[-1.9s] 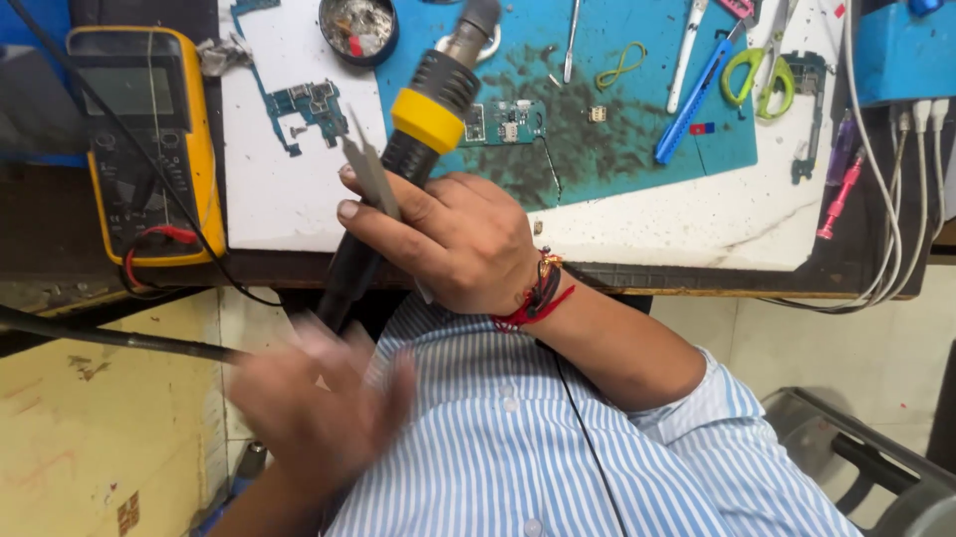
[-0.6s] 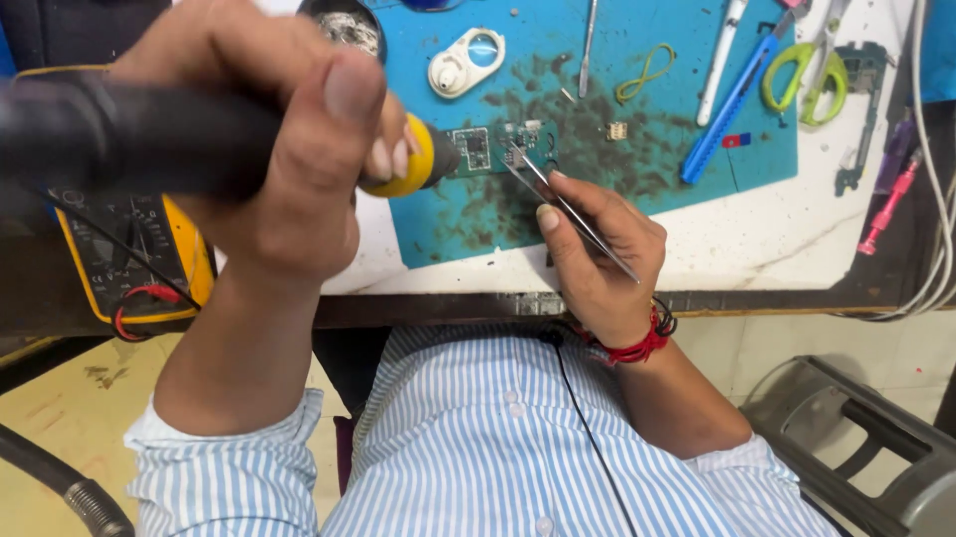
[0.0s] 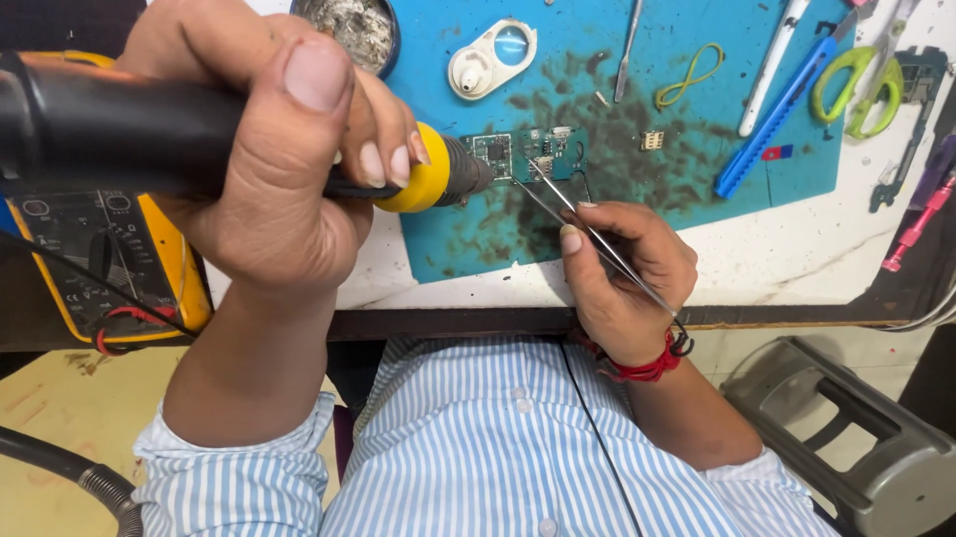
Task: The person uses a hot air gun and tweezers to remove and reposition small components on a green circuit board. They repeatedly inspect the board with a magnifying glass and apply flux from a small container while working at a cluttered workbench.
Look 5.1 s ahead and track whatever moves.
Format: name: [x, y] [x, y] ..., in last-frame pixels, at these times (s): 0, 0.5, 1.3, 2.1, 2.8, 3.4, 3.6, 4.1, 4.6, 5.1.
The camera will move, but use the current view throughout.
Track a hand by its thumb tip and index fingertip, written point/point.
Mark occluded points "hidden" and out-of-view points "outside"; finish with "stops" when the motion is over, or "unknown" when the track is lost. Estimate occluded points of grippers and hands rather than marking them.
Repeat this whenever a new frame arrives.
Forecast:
left hand: [306, 60]/[308, 113] [314, 53]/[313, 106] [318, 47]/[310, 85] [320, 50]/[314, 89] [325, 55]/[329, 115] [325, 55]/[326, 110] stops

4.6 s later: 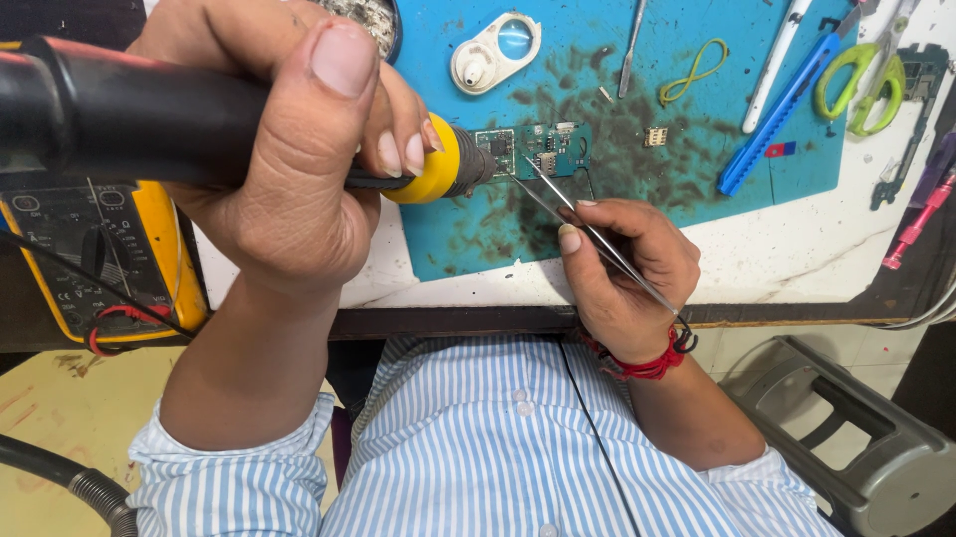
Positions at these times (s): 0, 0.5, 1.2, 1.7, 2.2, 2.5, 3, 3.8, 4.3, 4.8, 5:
black and yellow hot air gun: [232, 131] [232, 132] [232, 132] [233, 134] [231, 136] [209, 155] outside outside outside stops
left hand: [334, 45]/[332, 101] [331, 47]/[334, 100] [328, 48]/[331, 101] [330, 48]/[333, 111] [330, 49]/[330, 116] [286, 61]/[303, 122] outside outside/[15, 290] [289, 307]/[289, 305] [458, 246]/[445, 239] [461, 245]/[449, 240]
right hand: [571, 230]/[589, 208] [570, 230]/[588, 208] [572, 229]/[589, 207] [572, 229]/[588, 207] [573, 229]/[589, 207] [584, 227]/[600, 204] [594, 229]/[607, 207] [578, 247]/[591, 225] [574, 231]/[588, 210] [571, 223]/[587, 201] [569, 222]/[585, 199]

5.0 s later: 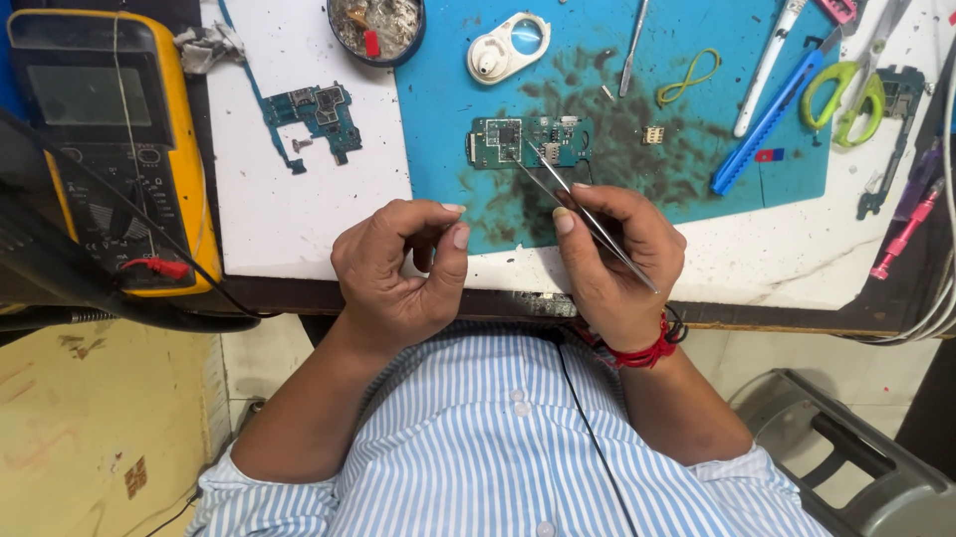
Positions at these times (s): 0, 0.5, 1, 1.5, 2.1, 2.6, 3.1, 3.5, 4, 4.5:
metal tweezers: [589, 222] [587, 221] [587, 221] [587, 221] [587, 223] [594, 218] [591, 222] [591, 223] [595, 172] [593, 177]
right hand: [566, 211]/[582, 190] [565, 212]/[581, 191] [565, 213]/[581, 192] [564, 212]/[580, 190] [565, 211]/[579, 191] [572, 211]/[587, 189] [569, 209]/[583, 191] [570, 212]/[582, 195] [564, 205]/[585, 150] [551, 216]/[575, 164]

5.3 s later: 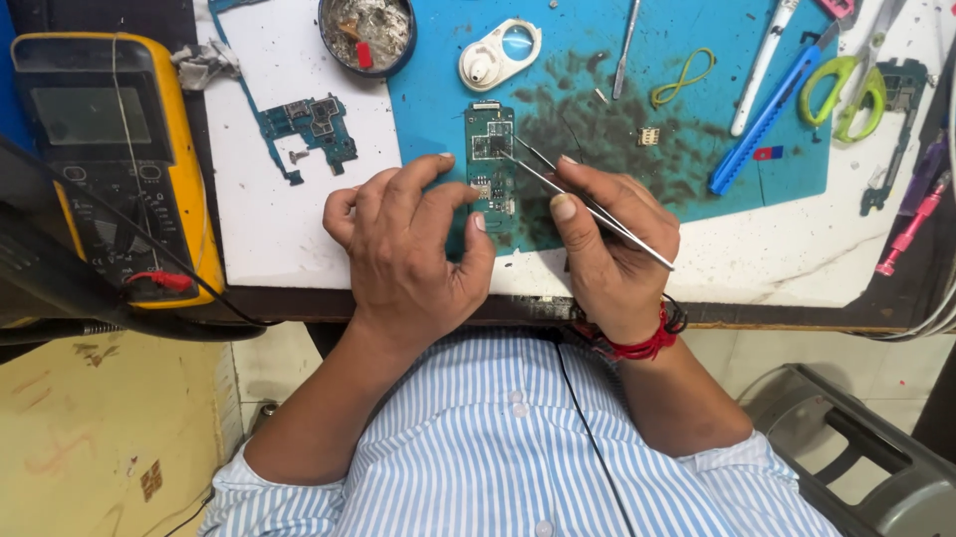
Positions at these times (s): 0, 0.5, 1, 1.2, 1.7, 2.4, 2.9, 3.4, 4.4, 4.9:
metal tweezers: [590, 207] [576, 208] [580, 207] [579, 207] [578, 209] [575, 211] [597, 204] [620, 202] [601, 209] [548, 206]
white magnifying loupe: [499, 55] [499, 55] [499, 55] [499, 55] [499, 55] [499, 55] [499, 55] [503, 55] [438, 167] [471, 178]
left hand: [474, 222]/[464, 193] [485, 224]/[472, 189] [486, 223]/[473, 188] [486, 223]/[473, 188] [486, 225]/[472, 189] [487, 227]/[471, 191] [486, 224]/[477, 195] [514, 74]/[468, 53] [448, 197]/[408, 153] [476, 209]/[450, 160]
right hand: [558, 200]/[567, 161] [543, 196]/[551, 167] [549, 194]/[557, 166] [546, 196]/[554, 167] [545, 196]/[553, 168] [540, 197]/[548, 168] [573, 201]/[586, 167] [616, 205]/[615, 166] [580, 209]/[590, 166] [533, 225]/[531, 175]

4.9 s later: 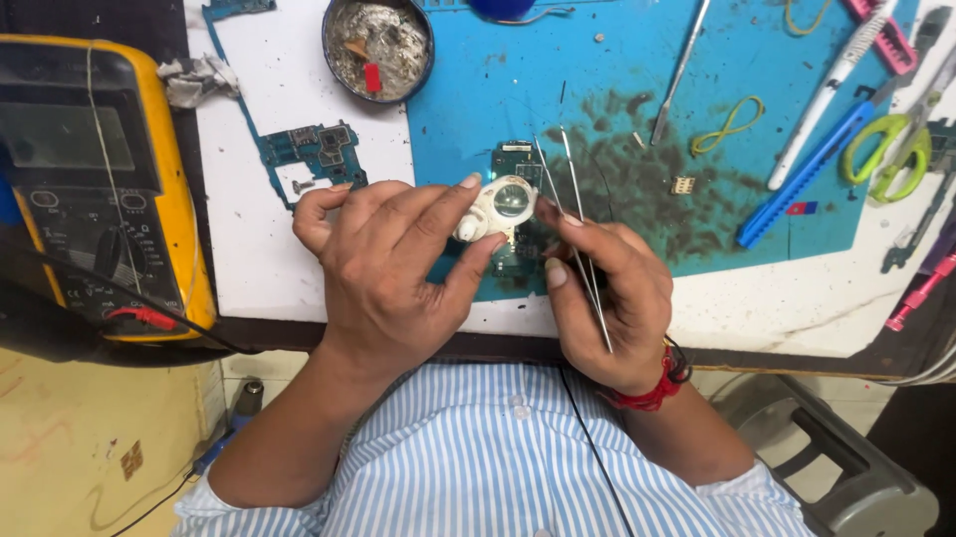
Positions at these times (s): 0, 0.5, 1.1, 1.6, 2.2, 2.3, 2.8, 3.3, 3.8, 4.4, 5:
metal tweezers: [580, 246] [574, 244] [571, 249] [573, 247] [573, 248] [572, 248] [569, 248] [574, 248] [624, 256] [645, 272] [636, 278]
white magnifying loupe: [494, 209] [491, 211] [486, 215] [492, 215] [491, 215] [488, 215] [487, 215] [489, 212] [512, 165] [586, 85] [586, 85]
round flux tin: [378, 49] [378, 49] [378, 49] [378, 49] [378, 49] [378, 49] [378, 49] [378, 49] [378, 49] [378, 49] [450, 153]
left hand: [498, 242]/[471, 186] [491, 237]/[466, 186] [491, 242]/[466, 190] [495, 245]/[469, 193] [499, 247]/[470, 195] [500, 248]/[469, 192] [495, 246]/[466, 194] [493, 245]/[467, 191] [523, 216]/[491, 158] [491, 209]/[446, 139] [477, 202]/[382, 119]
right hand: [558, 259]/[566, 217] [550, 263]/[557, 228] [548, 269]/[554, 231] [553, 268]/[559, 230] [551, 271]/[559, 229] [550, 271]/[557, 230] [551, 271]/[556, 230] [552, 271]/[559, 225] [598, 266]/[619, 226] [626, 283]/[642, 238] [609, 277]/[629, 242]

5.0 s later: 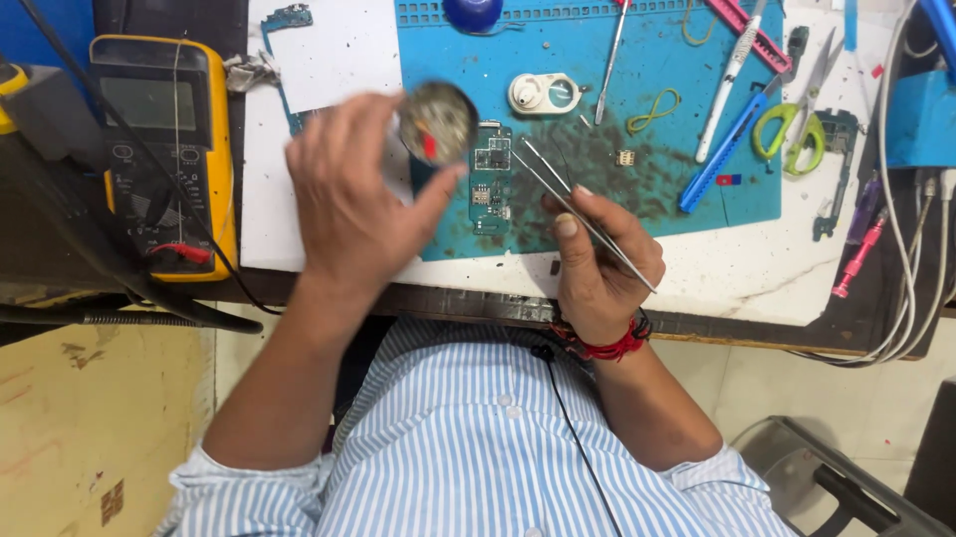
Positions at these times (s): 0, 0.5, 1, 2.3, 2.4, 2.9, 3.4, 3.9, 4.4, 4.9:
black and yellow hot air gun: [33, 167] [33, 167] [33, 167] [33, 167] [33, 167] [33, 167] [33, 167] [21, 221] [435, 274] [397, 308]
metal tweezers: [587, 219] [562, 220] [550, 223] [541, 216] [541, 216] [557, 219] [580, 224] [566, 251] [446, 286] [404, 295]
round flux tin: [438, 124] [455, 154] [458, 156] [467, 158] [468, 158] [450, 144] [372, 54] stops
left hand: [460, 169]/[389, 98] [477, 201]/[414, 138] [479, 202]/[414, 135] [483, 205]/[422, 137] [483, 204]/[423, 138] [468, 188]/[405, 121] [389, 187]/[327, 121] [115, 275]/[78, 276] [412, 347]/[366, 312] [384, 435]/[311, 298]
right hand: [566, 220]/[578, 189] [539, 215]/[550, 195] [516, 218]/[523, 197] [510, 217]/[521, 194] [510, 220]/[520, 194] [531, 223]/[545, 198] [554, 227]/[570, 201] [541, 250]/[553, 230] [435, 312]/[416, 296] [380, 352]/[377, 322]

